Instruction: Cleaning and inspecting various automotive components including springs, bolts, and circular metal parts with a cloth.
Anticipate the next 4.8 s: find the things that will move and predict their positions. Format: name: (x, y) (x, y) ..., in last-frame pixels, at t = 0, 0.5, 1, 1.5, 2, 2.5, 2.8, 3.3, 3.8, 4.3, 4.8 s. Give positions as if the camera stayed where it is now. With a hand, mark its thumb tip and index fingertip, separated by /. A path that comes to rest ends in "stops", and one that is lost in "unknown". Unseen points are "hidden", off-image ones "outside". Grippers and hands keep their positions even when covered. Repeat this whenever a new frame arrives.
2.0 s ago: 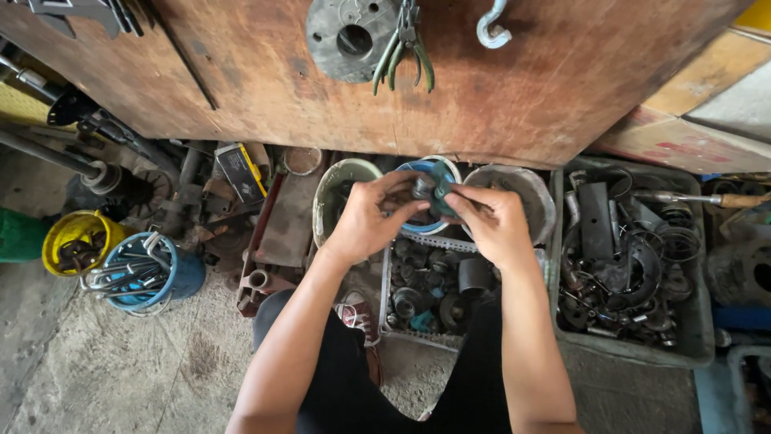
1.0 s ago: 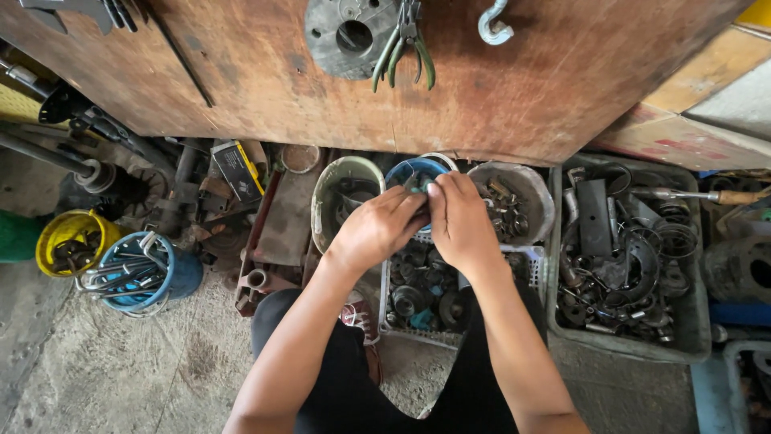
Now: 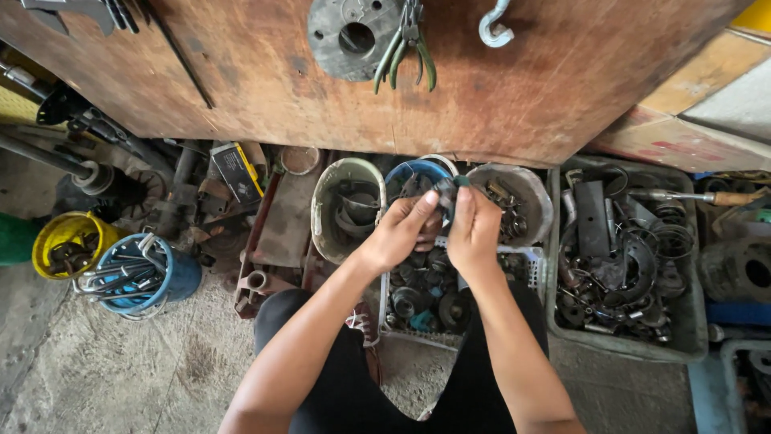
teal cloth: (452, 190) (458, 188) (472, 221) (506, 238) (503, 232) (497, 211) (513, 211) (501, 192) (477, 164) (459, 180) (457, 196)
small round metal fitting: (443, 193) (451, 194) (470, 202) (499, 221) hidden hidden hidden hidden hidden hidden hidden
bolt with wide washer: hidden hidden hidden hidden hidden hidden (501, 213) (474, 192) (457, 184) (448, 194) (444, 205)
left hand: (431, 195)/(426, 226) (434, 194)/(426, 227) (463, 208)/(455, 215) (484, 222)/(481, 219) (465, 234)/(450, 222) (464, 239)/(451, 226) (464, 238)/(449, 225) (480, 203)/(483, 167) (442, 184)/(452, 167) (439, 186)/(447, 179) (441, 197)/(447, 186)
right hand: (464, 189)/(451, 204) (451, 201)/(446, 193) (498, 202)/(468, 224) (517, 223)/(509, 249) (501, 225)/(505, 244) (488, 222)/(506, 219) (503, 213)/(510, 227) (494, 198)/(488, 208) (480, 182)/(487, 163) (447, 203)/(457, 186) (465, 209)/(466, 200)

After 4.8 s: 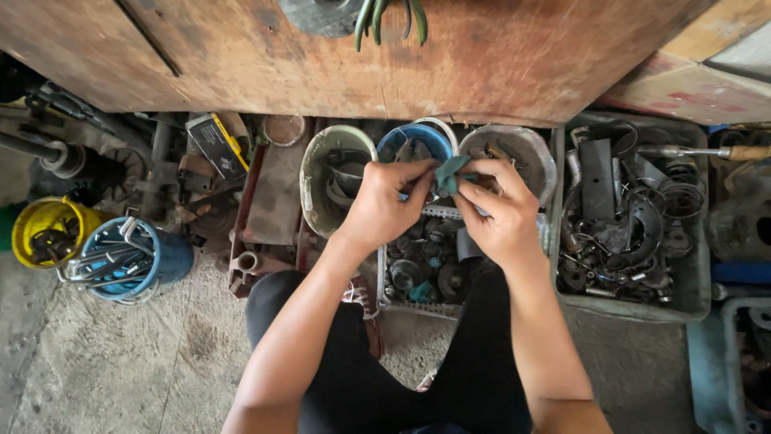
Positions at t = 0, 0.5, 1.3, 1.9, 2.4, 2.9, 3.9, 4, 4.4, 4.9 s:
teal cloth: (449, 172) (452, 147) (458, 151) (450, 181) (451, 205) (476, 182) (490, 181) (475, 193) (458, 182) (421, 207)
bolt with wide washer: (435, 183) (439, 169) (438, 164) (439, 172) (462, 176) (457, 183) (458, 185) (450, 186) (441, 195) (440, 187)
left hand: (431, 175)/(438, 162) (429, 166)/(436, 152) (427, 170)/(432, 152) (427, 170)/(435, 148) (450, 188)/(465, 168) (447, 187)/(456, 165) (450, 204)/(461, 189) (433, 191)/(449, 177) (428, 194)/(443, 180) (424, 185)/(439, 176)
right hand: (459, 186)/(459, 177) (462, 172)/(452, 151) (459, 168)/(465, 162) (431, 186)/(453, 188) (461, 193)/(455, 175) (467, 201)/(489, 203) (476, 197)/(482, 199) (465, 205)/(469, 209) (470, 203)/(478, 191) (457, 230)/(434, 218)

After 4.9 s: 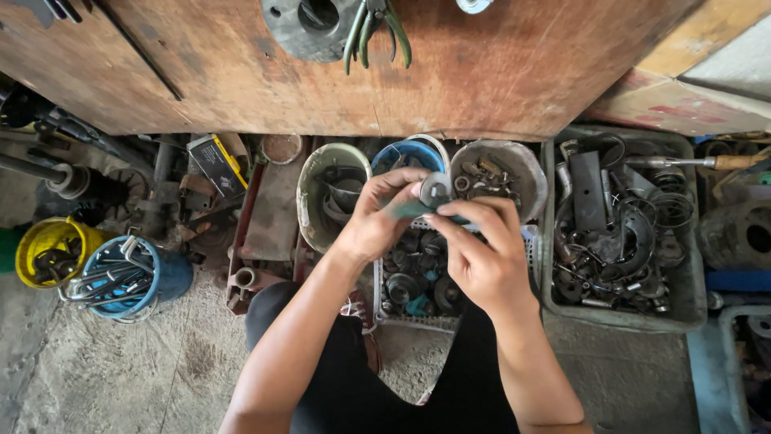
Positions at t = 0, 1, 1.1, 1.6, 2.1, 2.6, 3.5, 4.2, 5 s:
teal cloth: (416, 209) (486, 194) (488, 194) (472, 193) hidden hidden hidden (490, 175) (467, 195)
bolt with wide washer: (435, 189) (455, 195) (455, 196) (469, 207) (487, 246) (479, 210) hidden hidden hidden
coil spring with eyelet rod: hidden hidden hidden hidden hidden hidden (500, 169) (459, 173) (442, 209)
left hand: (419, 188)/(434, 179) (448, 209)/(454, 187) (448, 207)/(452, 185) (463, 218)/(465, 197) (456, 243)/(444, 219) (450, 229)/(440, 207) (445, 223)/(432, 202) (452, 201)/(458, 199) (438, 211)/(453, 221)
right hand: (450, 230)/(428, 219) (469, 205)/(478, 194) (473, 206)/(476, 197) (471, 219)/(478, 200) (493, 248)/(495, 239) (478, 210)/(481, 204) (499, 175)/(510, 171) (497, 187)/(509, 173) (451, 215)/(447, 209)

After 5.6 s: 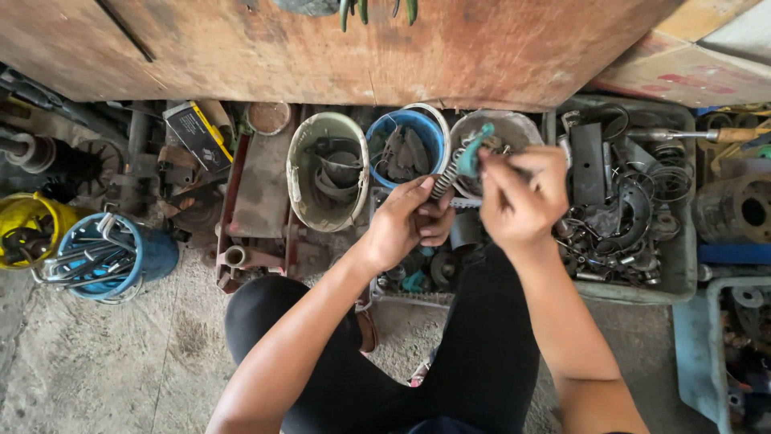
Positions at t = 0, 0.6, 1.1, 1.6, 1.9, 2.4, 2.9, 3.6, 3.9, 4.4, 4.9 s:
teal cloth: (472, 152) (474, 174) (490, 167) (481, 169) (470, 157) (462, 159) (469, 164) (514, 181) (527, 178) (523, 156) (541, 172)
coil spring with eyelet rod: (446, 178) (471, 197) (485, 182) (483, 181) (476, 169) (473, 165) (477, 177) (500, 187) (523, 185) (499, 176) (519, 187)
left hand: (427, 177)/(440, 204) (450, 193)/(448, 228) (465, 212)/(465, 230) (457, 197)/(468, 209) (454, 198)/(464, 220) (456, 199)/(462, 214) (467, 209)/(465, 229) (497, 203)/(480, 231) (503, 180)/(478, 218) (505, 194)/(478, 226) (515, 191)/(498, 229)
right hand: (482, 169)/(481, 173) (479, 202)/(473, 177) (499, 189)/(484, 166) (500, 187)/(471, 179) (493, 168)/(459, 164) (493, 163)/(457, 175) (494, 174)/(459, 181) (522, 168)/(501, 156) (555, 172)/(527, 166) (516, 163)/(507, 153) (543, 176)/(544, 137)

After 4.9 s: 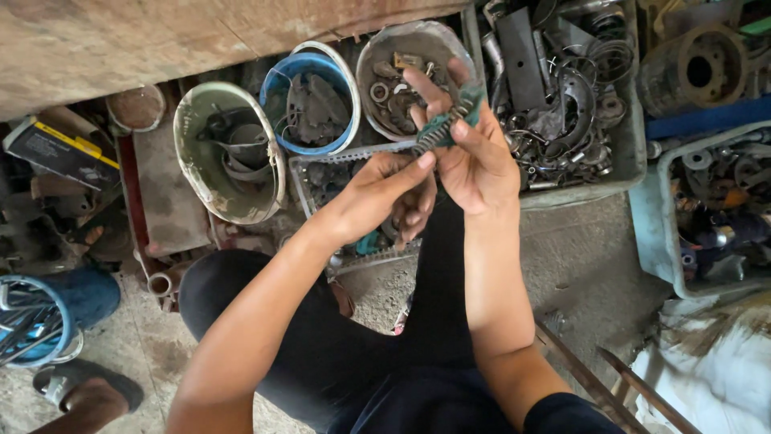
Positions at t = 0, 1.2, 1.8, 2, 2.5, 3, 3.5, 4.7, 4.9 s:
teal cloth: (455, 117) (420, 113) (426, 121) (423, 111) (452, 121) (420, 93) (412, 94) (476, 71) (464, 97)
coil spring with eyelet rod: (440, 130) (414, 129) (404, 127) (407, 124) (406, 86) (410, 76) hidden hidden hidden
shiny metal ring sleeve: hidden hidden hidden hidden hidden hidden hidden (447, 68) (431, 95)
left hand: (425, 156)/(418, 206) (422, 142)/(411, 155) (398, 147)/(382, 140) (409, 133)/(400, 152) (383, 103)/(380, 140) (392, 137)/(358, 116) (385, 146)/(360, 130) (400, 121)/(369, 124) (404, 102)/(388, 125)
right hand: (457, 126)/(450, 62) (439, 90)/(409, 61) (410, 109)/(414, 81) (424, 107)/(418, 74) (446, 105)/(419, 106) (400, 88)/(398, 97) (394, 92)/(405, 98) (460, 74)/(467, 65) (440, 100)/(443, 74)

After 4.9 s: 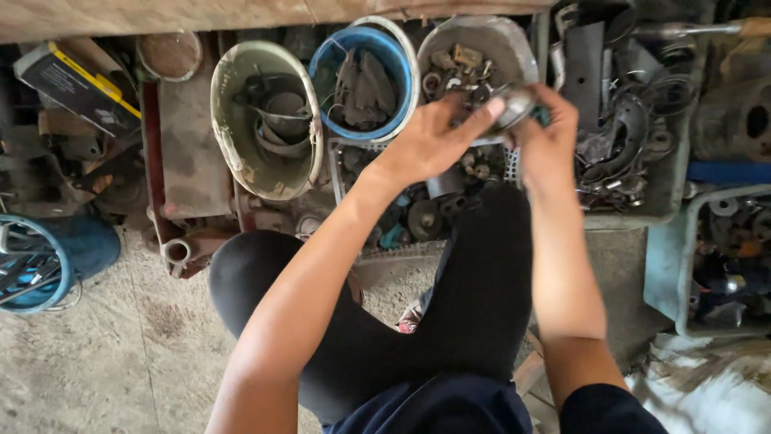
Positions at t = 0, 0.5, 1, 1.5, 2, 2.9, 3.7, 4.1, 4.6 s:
teal cloth: (541, 115) (572, 122) (529, 75) (487, 113) (458, 157) (580, 100) (598, 141) (603, 153) (651, 102)
shiny metal ring sleeve: (512, 107) (495, 116) (479, 101) (469, 169) (440, 138) (555, 81) (530, 95) hidden hidden
left hand: (494, 113)/(462, 131) (485, 163)/(488, 79) (457, 143)/(469, 60) (457, 174)/(474, 120) (435, 127)/(455, 102) (544, 98)/(546, 117) (652, 118)/(639, 126) (628, 125)/(613, 127) (528, 86)/(527, 82)
right hand: (513, 112)/(525, 86) (574, 131)/(579, 69) (519, 119)/(501, 90) (512, 143)/(503, 126) (479, 186)/(469, 183) (566, 90)/(574, 91) (527, 120)/(544, 109) (608, 145)/(620, 139) (641, 102)/(667, 95)

